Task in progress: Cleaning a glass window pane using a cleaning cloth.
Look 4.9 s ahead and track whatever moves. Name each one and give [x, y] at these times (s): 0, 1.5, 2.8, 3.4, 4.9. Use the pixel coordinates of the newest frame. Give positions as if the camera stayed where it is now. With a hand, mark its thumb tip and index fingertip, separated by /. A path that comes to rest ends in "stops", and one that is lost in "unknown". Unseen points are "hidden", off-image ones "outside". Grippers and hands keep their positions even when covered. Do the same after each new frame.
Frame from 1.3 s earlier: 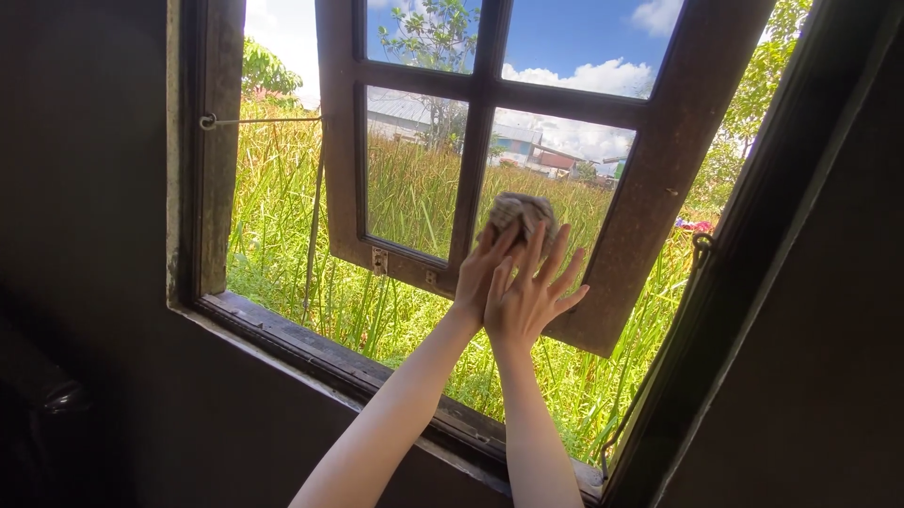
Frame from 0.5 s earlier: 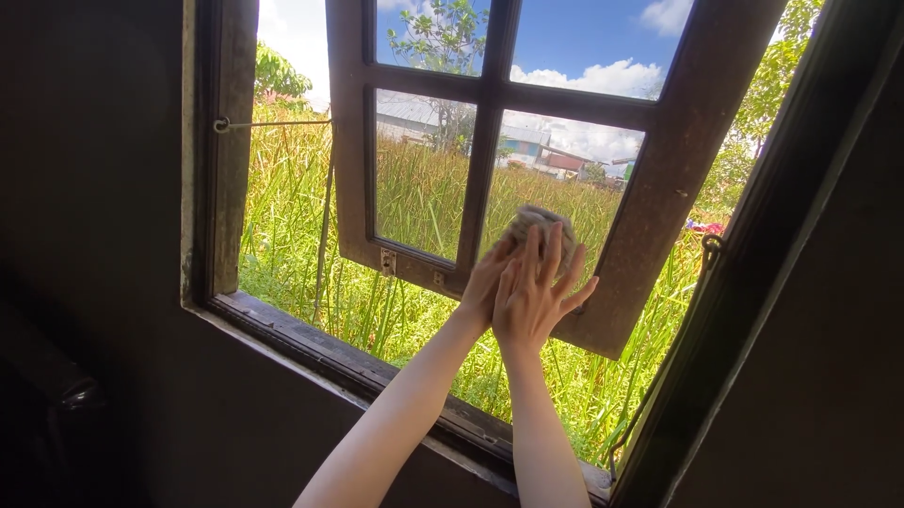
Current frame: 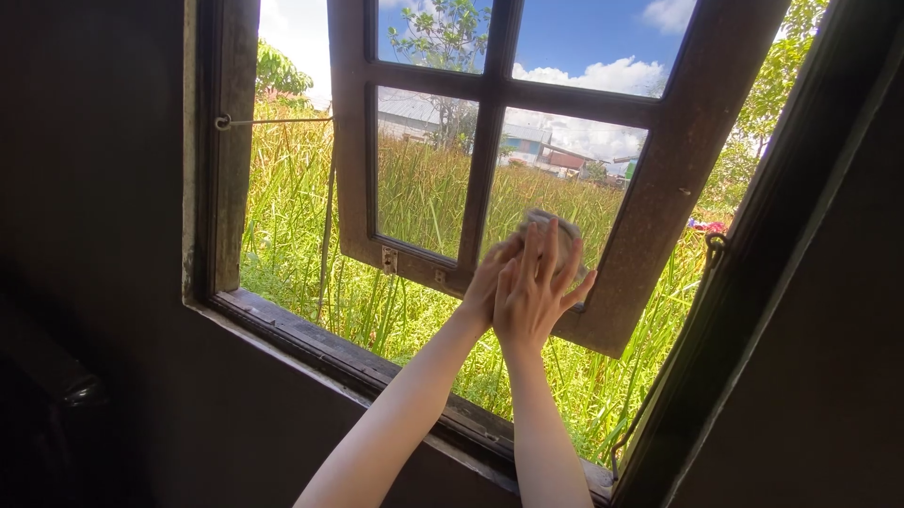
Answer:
checkered cleaning cloth: [549, 243] [568, 269] [542, 236] [557, 248] [537, 233]
left hand: [530, 266]/[534, 238] [537, 287]/[547, 252] [541, 277]/[551, 241] [540, 282]/[552, 249] [535, 274]/[540, 233]

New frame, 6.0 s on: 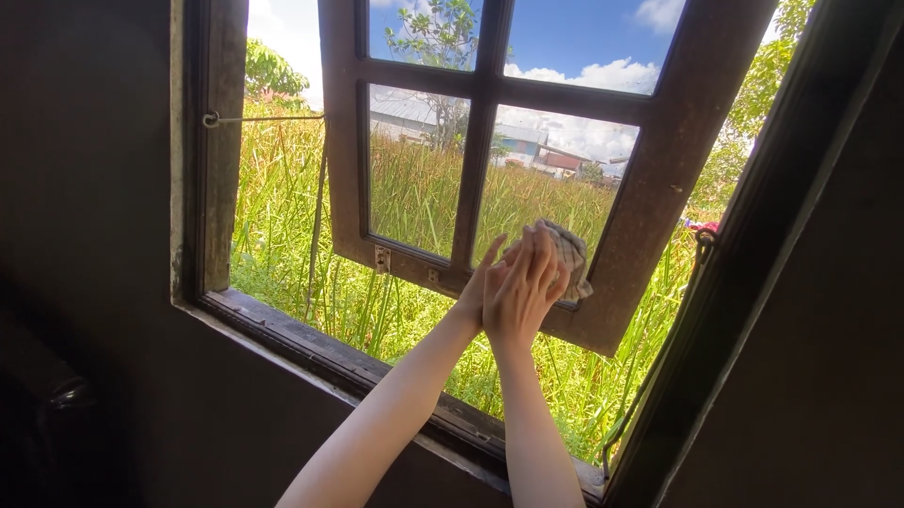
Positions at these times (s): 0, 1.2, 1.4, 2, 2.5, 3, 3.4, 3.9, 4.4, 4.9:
checkered cleaning cloth: [558, 257] [533, 226] [512, 213] [530, 226] [528, 220] [530, 226] [520, 222] [519, 220] [522, 226] [523, 218]
left hand: [532, 284]/[545, 248] [526, 267]/[529, 239] [512, 254]/[513, 228] [527, 267]/[531, 232] [523, 263]/[526, 231] [529, 268]/[533, 231] [524, 267]/[526, 233] [532, 271]/[527, 230] [529, 270]/[530, 232] [531, 260]/[529, 225]
right hand: [499, 263]/[532, 227] [528, 255]/[566, 233] [517, 256]/[549, 229] [516, 250]/[562, 229] [517, 252]/[563, 234] [516, 253]/[564, 233] [513, 255]/[555, 234] [514, 256]/[556, 232] [513, 255]/[547, 232] [513, 255]/[548, 230]

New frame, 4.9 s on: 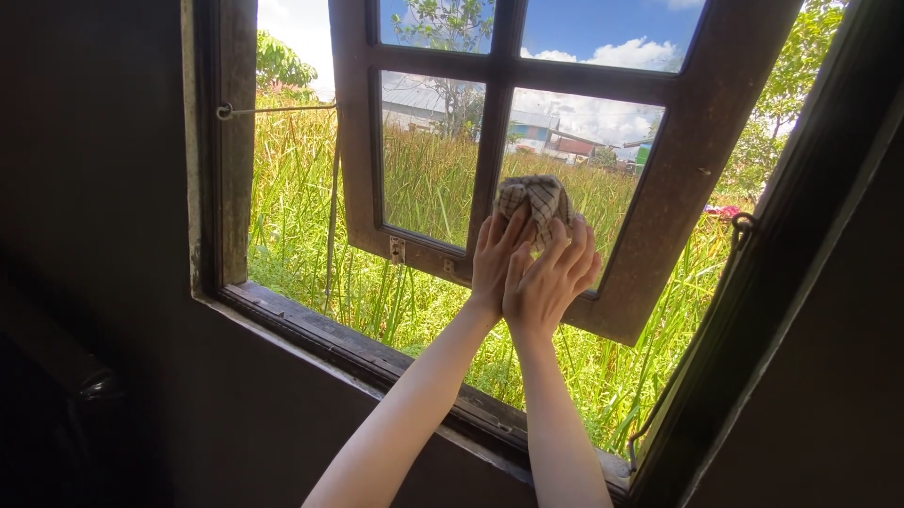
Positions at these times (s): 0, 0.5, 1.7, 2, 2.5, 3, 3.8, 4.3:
checkered cleaning cloth: [534, 206] [542, 214] [550, 219] [529, 211] [547, 215] [549, 222] [584, 261] [545, 215]
left hand: [542, 250]/[540, 213] [546, 255]/[554, 220] [551, 254]/[553, 221] [538, 253]/[525, 213] [550, 254]/[551, 220] [550, 265]/[555, 225] [549, 259]/[563, 231] [543, 253]/[546, 214]

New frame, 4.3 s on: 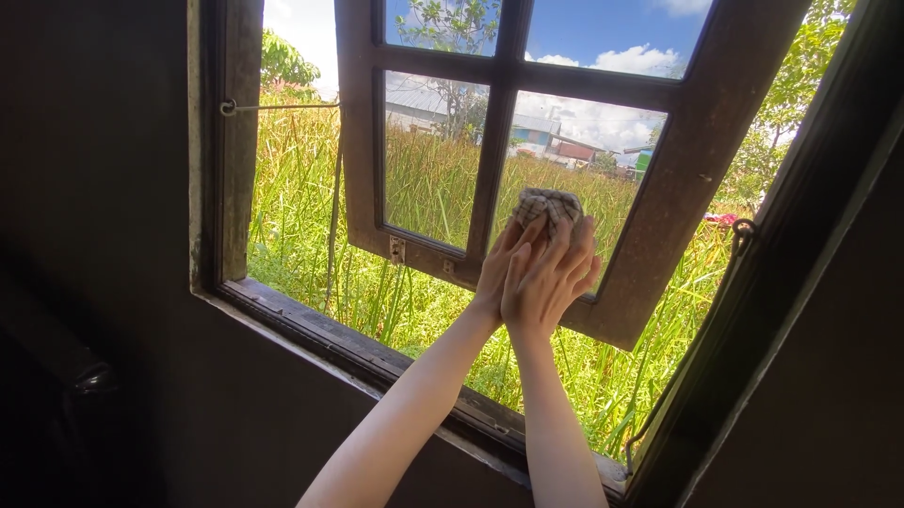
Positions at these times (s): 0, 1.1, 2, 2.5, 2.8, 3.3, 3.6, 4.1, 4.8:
checkered cleaning cloth: [548, 217] [537, 219] [565, 229] [576, 244] [529, 215] [527, 216] [548, 223] [581, 249] [539, 220]
left hand: [544, 256]/[548, 217] [538, 255]/[536, 221] [553, 265]/[551, 223] [533, 236]/[555, 223] [526, 227]/[548, 218] [520, 237]/[545, 221] [521, 236]/[544, 219] [541, 248]/[540, 223] [541, 247]/[563, 228]
right hand: [527, 244]/[569, 218] [529, 242]/[573, 220] [529, 244]/[573, 217] [527, 246]/[573, 217] [524, 244]/[569, 215] [518, 244]/[560, 215] [511, 245]/[533, 222] [528, 247]/[561, 223] [519, 249]/[562, 221]

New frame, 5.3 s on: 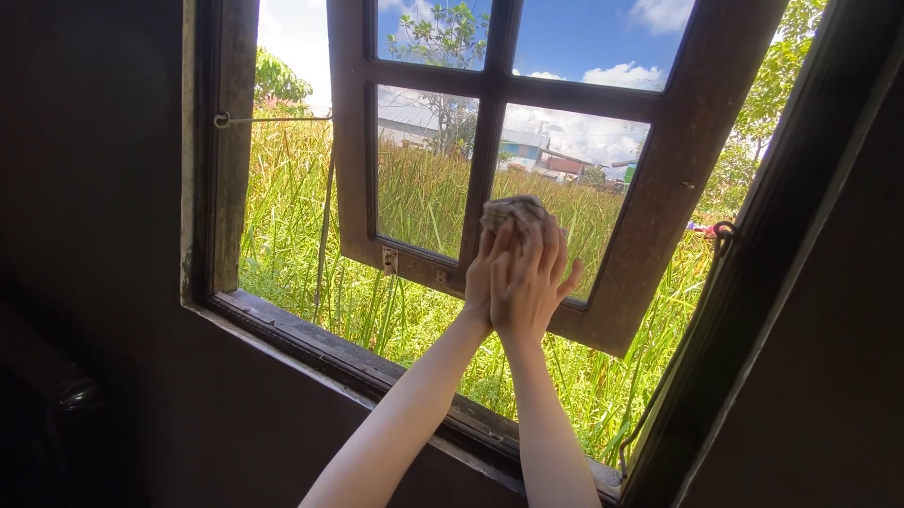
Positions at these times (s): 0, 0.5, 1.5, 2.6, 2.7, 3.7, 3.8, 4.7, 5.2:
checkered cleaning cloth: [516, 224] [518, 225] [543, 232] [534, 227] [535, 227] [541, 236] [560, 251] [546, 194] [550, 222]
left hand: [533, 266]/[532, 236] [527, 261]/[533, 225] [533, 259]/[542, 230] [535, 267]/[543, 231] [534, 264]/[540, 228] [539, 269]/[545, 233] [540, 271]/[549, 240] [539, 233]/[537, 195] [523, 241]/[546, 216]
right hand: [499, 255]/[538, 221] [511, 254]/[542, 223] [511, 252]/[544, 223] [510, 253]/[546, 223] [510, 253]/[545, 222] [512, 257]/[547, 226] [513, 257]/[550, 229] [508, 277]/[523, 272] [516, 283]/[521, 286]

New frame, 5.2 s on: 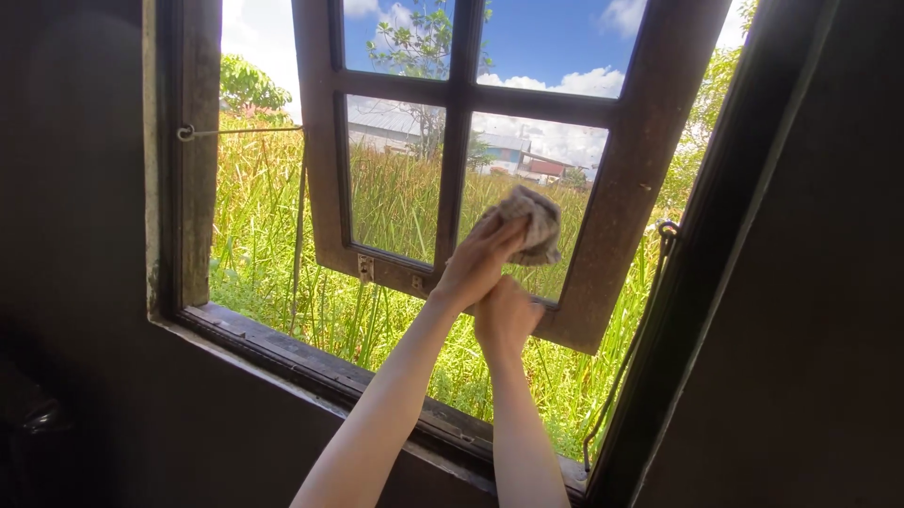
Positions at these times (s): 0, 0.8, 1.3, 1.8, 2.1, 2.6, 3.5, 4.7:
checkered cleaning cloth: [527, 226] [508, 199] [503, 197] [512, 192] [514, 189] [529, 207] [534, 208] [515, 204]
left hand: [501, 245]/[523, 220] [508, 238]/[509, 201] [505, 234]/[502, 199] [513, 236]/[509, 195] [510, 228]/[512, 202] [517, 238]/[531, 218] [511, 240]/[530, 217] [504, 239]/[511, 221]
right hand: [495, 286]/[500, 289] [448, 307]/[455, 296] [455, 304]/[461, 290] [449, 303]/[459, 277] [446, 303]/[453, 288] [448, 307]/[454, 293] [444, 313]/[449, 301] [443, 307]/[449, 290]

